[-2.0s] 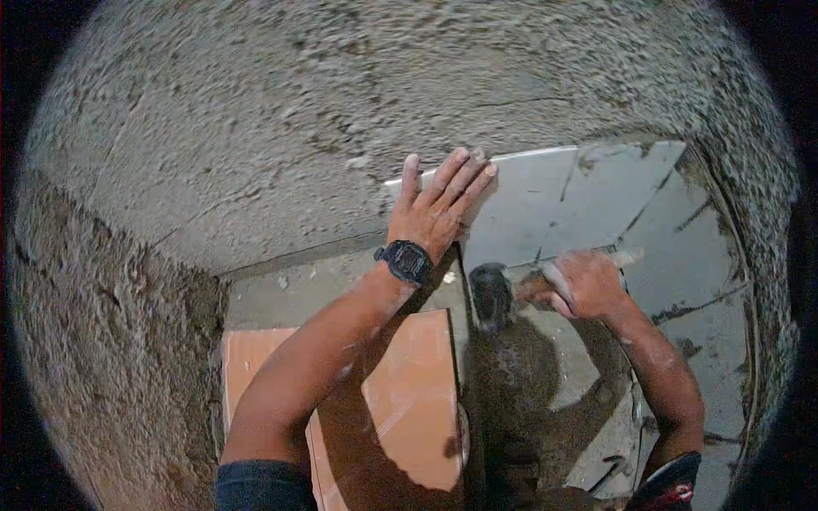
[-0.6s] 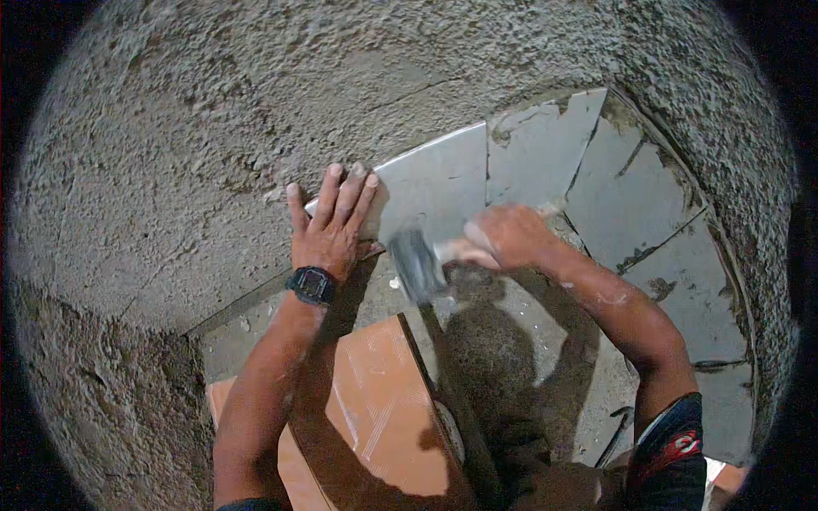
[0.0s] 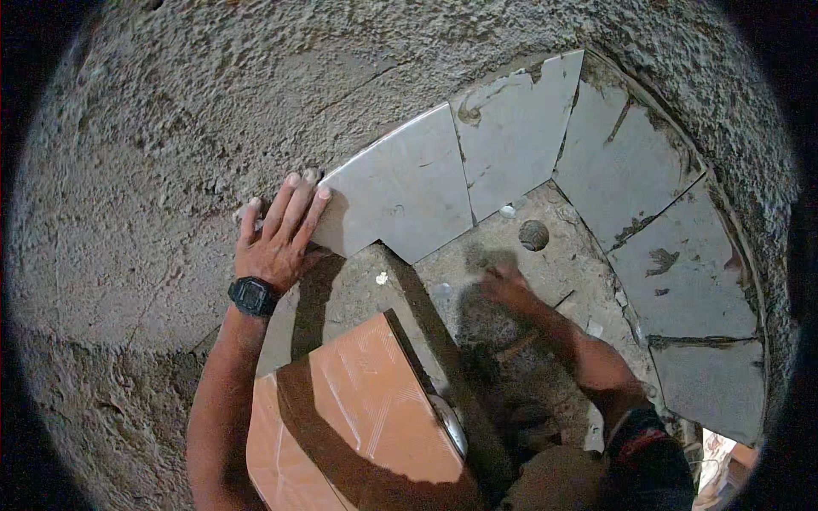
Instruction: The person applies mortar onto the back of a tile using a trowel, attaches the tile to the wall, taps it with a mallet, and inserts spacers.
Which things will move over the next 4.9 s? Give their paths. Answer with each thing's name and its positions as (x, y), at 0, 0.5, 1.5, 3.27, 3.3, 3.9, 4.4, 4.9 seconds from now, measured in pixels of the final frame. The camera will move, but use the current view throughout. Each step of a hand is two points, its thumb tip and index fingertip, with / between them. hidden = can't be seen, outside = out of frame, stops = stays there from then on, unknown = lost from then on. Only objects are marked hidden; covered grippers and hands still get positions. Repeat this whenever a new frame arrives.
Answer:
small white stone chunk: (594, 328) (594, 328) (594, 328) (594, 328) (594, 328) (584, 315) (386, 258) (446, 263)
left hand: (316, 257)/(323, 193) (314, 247)/(318, 203) (328, 255)/(318, 199) (330, 246)/(313, 194) (332, 244)/(315, 194) (320, 246)/(325, 193) (347, 285)/(332, 269) (385, 279)/(369, 266)
right hand: (478, 298)/(478, 279) (439, 232)/(434, 236) (435, 250)/(437, 229) (470, 326)/(477, 319) (480, 334)/(486, 326) (578, 327)/(587, 308) (404, 265)/(414, 247) (447, 276)/(456, 271)

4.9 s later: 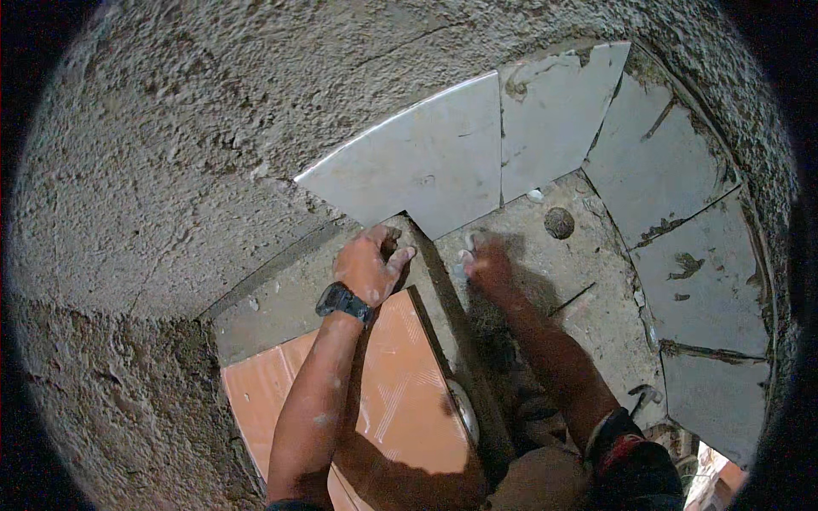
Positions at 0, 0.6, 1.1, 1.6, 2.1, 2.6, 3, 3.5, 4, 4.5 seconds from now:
small white stone chunk: (468, 243) (435, 228) (393, 236) (388, 232) stops
left hand: (408, 253)/(391, 239) (397, 264)/(382, 254) (389, 251)/(376, 237) (384, 248)/(371, 234) (386, 244)/(375, 235) (389, 240)/(375, 234) (389, 240)/(373, 235) (392, 241)/(368, 235) (321, 199)/(321, 160) (320, 193)/(322, 148)
right hand: (467, 256)/(477, 252) (446, 236)/(447, 230) (470, 214)/(464, 221) (475, 210)/(468, 209) (477, 203)/(466, 215) (479, 204)/(472, 213) (483, 203)/(469, 211) (475, 209)/(468, 217) (501, 276)/(512, 263) (543, 328)/(546, 316)

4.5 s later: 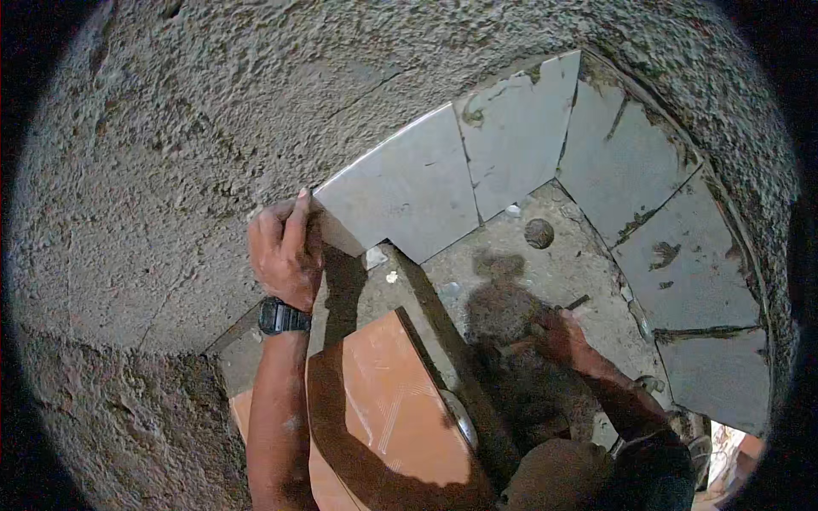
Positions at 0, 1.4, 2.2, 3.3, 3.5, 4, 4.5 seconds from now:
rubber mallet with wooden handle: (511, 349) (500, 302) (489, 307) stops
left hand: (309, 229)/(307, 190) (353, 268)/(310, 238) (377, 271)/(346, 274) stops
right hand: (535, 335)/(537, 323) (517, 310)/(520, 292) (473, 271)/(470, 259) (479, 215)/(471, 228) (478, 215)/(469, 227) (476, 217)/(465, 234) (477, 224)/(467, 232)

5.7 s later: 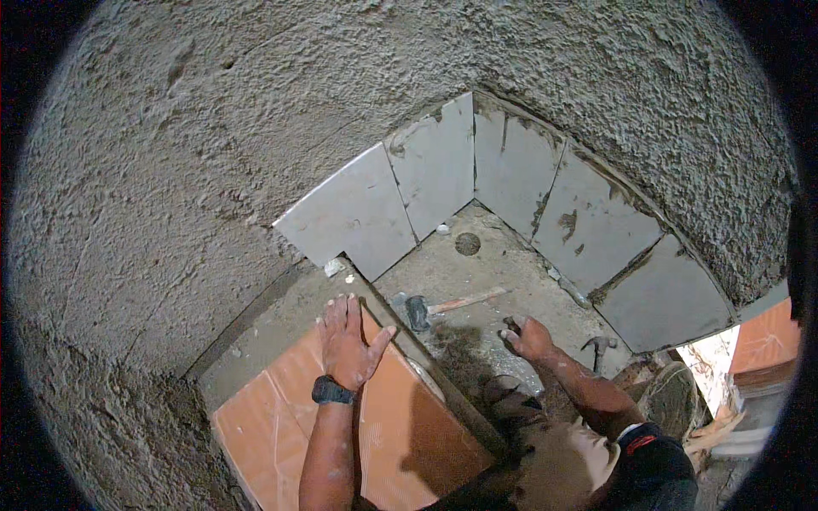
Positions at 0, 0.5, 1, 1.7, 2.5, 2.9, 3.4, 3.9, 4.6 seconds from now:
small tile spacers: hidden hidden hidden hidden hidden hidden hidden (710, 355) (709, 338)
left hand: (389, 333)/(350, 300) (374, 322)/(350, 288) (376, 319)/(348, 284) (361, 321)/(336, 297) (352, 320)/(330, 297) (356, 321)/(334, 298) (356, 321)/(337, 298) (361, 321)/(340, 298) (402, 307)/(382, 275)
right hand: (506, 335)/(511, 324) (548, 384)/(554, 376) (678, 409)/(682, 390) (715, 362)/(715, 362) (713, 350)/(716, 349) (692, 355)/(694, 353) (707, 351)/(708, 350) (712, 349)/(712, 346) (713, 343)/(717, 334)

